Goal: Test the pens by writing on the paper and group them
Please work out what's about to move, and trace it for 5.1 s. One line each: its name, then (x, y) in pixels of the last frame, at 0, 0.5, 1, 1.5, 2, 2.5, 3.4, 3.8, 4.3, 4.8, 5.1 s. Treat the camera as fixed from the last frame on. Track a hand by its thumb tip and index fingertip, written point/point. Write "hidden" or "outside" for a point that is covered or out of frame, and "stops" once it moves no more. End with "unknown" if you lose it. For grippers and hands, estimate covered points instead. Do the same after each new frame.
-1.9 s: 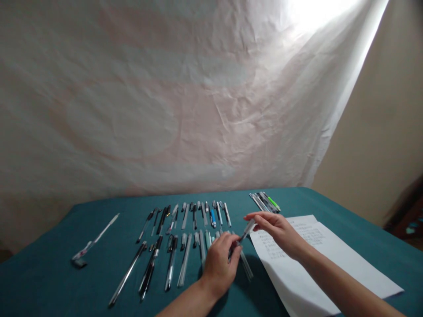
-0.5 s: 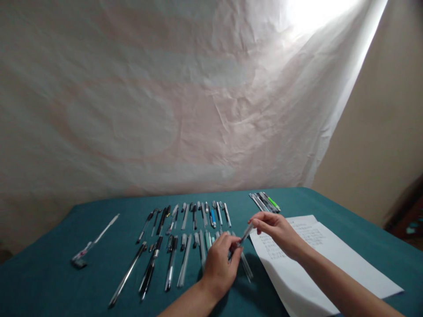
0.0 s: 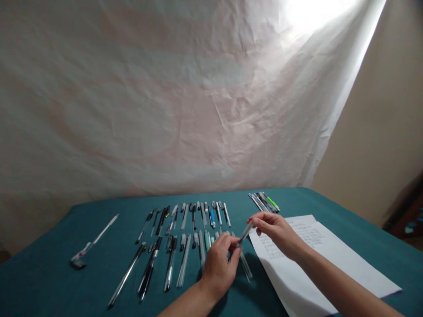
clear gel pen with gray end: (243, 237) (243, 237) (243, 239) (238, 230) (251, 229) (248, 230) (332, 229) (338, 240) (346, 240) stops
left hand: (238, 248)/(243, 246) (238, 250)/(241, 251) (239, 250)/(241, 254) (240, 245)/(240, 242) (255, 262)/(259, 251) (252, 260)/(260, 254) (281, 314)/(282, 279) (282, 312)/(283, 279) unknown
right hand: (254, 219)/(248, 222) (253, 220)/(247, 222) (252, 223)/(244, 223) (246, 234)/(244, 211) (249, 226)/(240, 221) (247, 230)/(238, 224) (319, 225)/(315, 228) (323, 234)/(317, 234) (326, 238)/(331, 247) stops

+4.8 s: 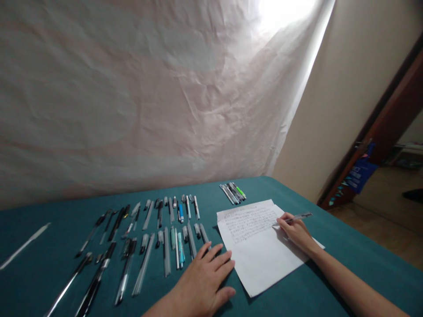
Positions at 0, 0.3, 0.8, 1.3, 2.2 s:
clear gel pen with gray end: (293, 220) (293, 220) (293, 219) (293, 219) (284, 234)
right hand: (279, 220)/(281, 227) (279, 220)/(282, 227) (280, 220)/(283, 226) (280, 220)/(283, 226) (266, 227)/(262, 225)

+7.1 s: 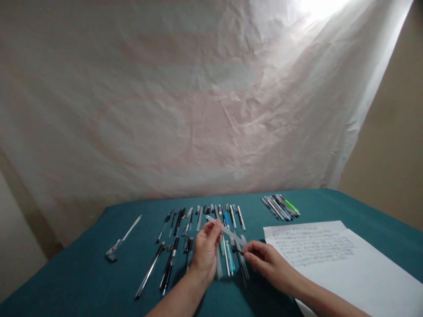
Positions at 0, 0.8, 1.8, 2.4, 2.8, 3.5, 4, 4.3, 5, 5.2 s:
frosted translucent pen: (227, 232) (217, 231) (221, 234) (222, 232) (223, 233) (227, 234) stops
small black pen end plug: (246, 248) (246, 248) (246, 248) (247, 248) (247, 251) (248, 237) stops
left hand: (221, 225)/(220, 226) (209, 224)/(211, 228) (223, 232)/(224, 233) (221, 233)/(222, 231) (221, 234)/(223, 232) (225, 235)/(226, 233) (227, 235)/(227, 232) stops
right hand: (244, 254)/(245, 260) (252, 241)/(250, 247) (267, 223)/(253, 227) (252, 252)/(243, 248) (252, 254)/(249, 254) (253, 243)/(249, 241) (252, 244)/(250, 242) (251, 244)/(250, 243) (250, 246)/(247, 241) (252, 245)/(249, 246)

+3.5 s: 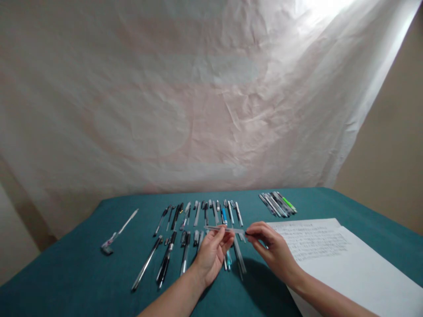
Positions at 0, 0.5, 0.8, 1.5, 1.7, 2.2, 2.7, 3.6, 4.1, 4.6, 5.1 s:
left hand: (223, 230)/(224, 227) (225, 230)/(225, 227) (226, 230)/(226, 228) (226, 230)/(226, 228) (227, 230)/(227, 228) (228, 230)/(227, 228) (231, 232)/(230, 231) (231, 232)/(230, 231) (232, 233)/(231, 231) stops
right hand: (251, 238)/(248, 236) (250, 239)/(248, 237) (249, 239)/(248, 238) (248, 241)/(246, 236) (250, 239)/(247, 241) (250, 239)/(250, 244) (251, 238)/(251, 247) (250, 236)/(251, 249) stops

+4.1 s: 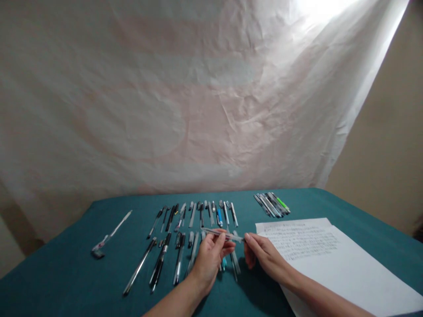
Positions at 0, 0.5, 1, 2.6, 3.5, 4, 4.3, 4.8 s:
frosted translucent pen: (223, 234) (223, 233) (224, 233) (360, 239) (353, 242) (359, 243) (357, 244) (355, 245)
small black pen end plug: hidden hidden hidden (390, 237) (382, 241) (385, 240) (383, 241) (380, 239)
white paper with handwriting: (329, 266) (329, 266) (329, 266) (319, 258) (312, 265) stops
left hand: (227, 233)/(226, 232) (227, 233)/(226, 232) (229, 234)/(229, 232) (298, 293)/(298, 300) (283, 303)/(283, 279) stops
right hand: (246, 235)/(246, 254) (246, 234)/(246, 251) (245, 237)/(246, 253) (338, 233)/(337, 238) (330, 238)/(335, 248) (334, 241)/(341, 251) (334, 243)/(340, 252) (333, 245)/(340, 254)

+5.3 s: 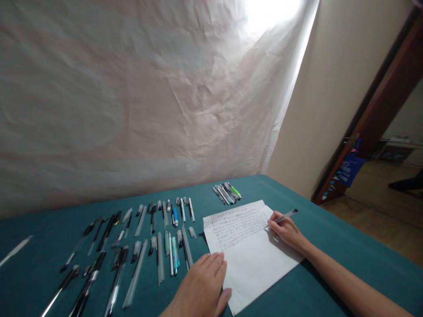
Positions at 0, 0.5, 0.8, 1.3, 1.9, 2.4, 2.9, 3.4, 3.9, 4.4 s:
frosted translucent pen: (282, 217) (282, 218) (282, 218) (282, 218) (282, 218) (283, 217) (206, 237) (205, 227) (201, 239) (204, 253)
small black pen end plug: (295, 211) (295, 211) (295, 211) (295, 211) (296, 210) (300, 212) (218, 254) (214, 244) (213, 264) (228, 277)
clear pen cap: (192, 232) (192, 232) (192, 232) (192, 232) (192, 232) (192, 232) (192, 232) (196, 227) (186, 232) (182, 228)
left hand: (231, 292)/(232, 266) (231, 292)/(232, 266) (231, 293)/(231, 268) (231, 292)/(232, 266) (229, 293)/(232, 267) (230, 298)/(230, 268) (224, 285)/(217, 277) (208, 262)/(211, 263) (186, 230)/(187, 228) (175, 225)/(175, 228)
right hand: (269, 221)/(273, 227) (269, 221)/(273, 226) (269, 221)/(273, 227) (269, 222)/(273, 227) (270, 222)/(273, 227) (269, 217)/(272, 225) (195, 239)/(191, 233) (195, 233)/(193, 224) (185, 244)/(183, 232) (194, 247)/(188, 248)

